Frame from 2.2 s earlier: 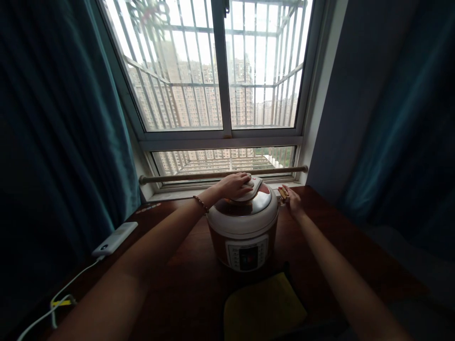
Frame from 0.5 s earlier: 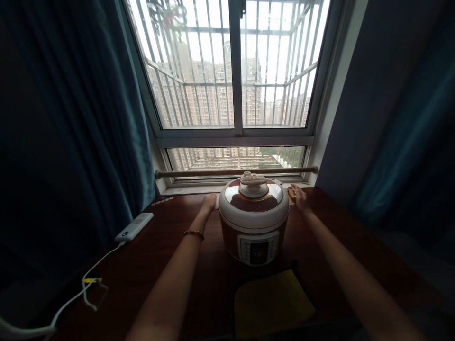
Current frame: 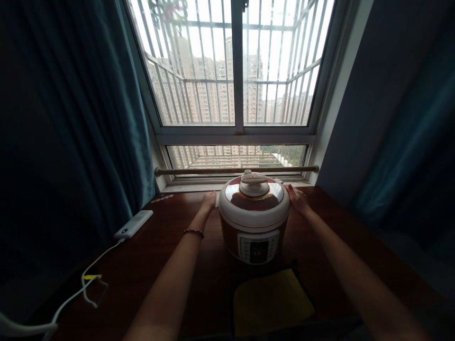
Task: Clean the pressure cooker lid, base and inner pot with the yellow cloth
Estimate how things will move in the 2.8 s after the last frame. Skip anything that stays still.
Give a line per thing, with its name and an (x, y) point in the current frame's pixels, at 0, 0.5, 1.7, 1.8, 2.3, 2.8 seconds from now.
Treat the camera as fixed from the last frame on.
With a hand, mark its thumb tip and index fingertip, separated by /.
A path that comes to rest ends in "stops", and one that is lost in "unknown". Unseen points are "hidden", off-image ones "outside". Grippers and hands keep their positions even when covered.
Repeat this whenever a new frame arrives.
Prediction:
yellow cloth: (272, 299) (272, 299) (364, 285) (365, 284) (351, 285) (351, 285)

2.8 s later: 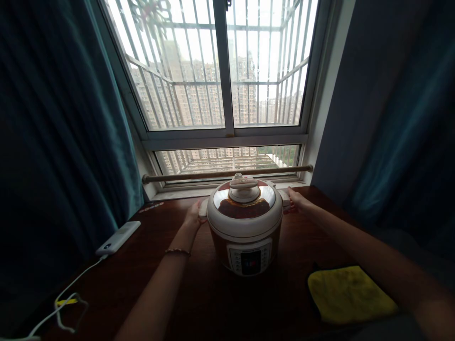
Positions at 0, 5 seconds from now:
red and white pressure cooker: (245, 239) (312, 216)
pressure cooker lid: (245, 203) (315, 187)
right hand: (289, 187)/(282, 200) (233, 252)/(227, 243)

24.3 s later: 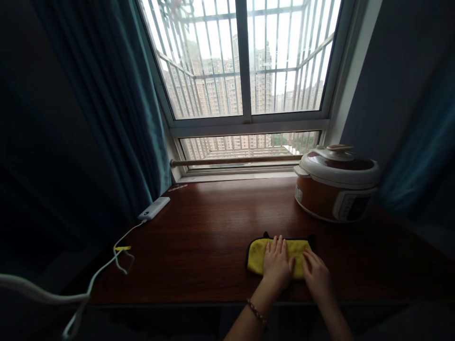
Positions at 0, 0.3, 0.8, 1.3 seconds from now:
yellow cloth: (280, 258) (271, 262) (193, 257) (228, 220)
left hand: (296, 257)/(287, 240) (283, 260)/(274, 242) (204, 247)/(197, 239) (235, 215)/(228, 211)
right hand: (307, 261)/(302, 253) (309, 266)/(304, 258) (304, 270)/(301, 263) (302, 269)/(301, 263)

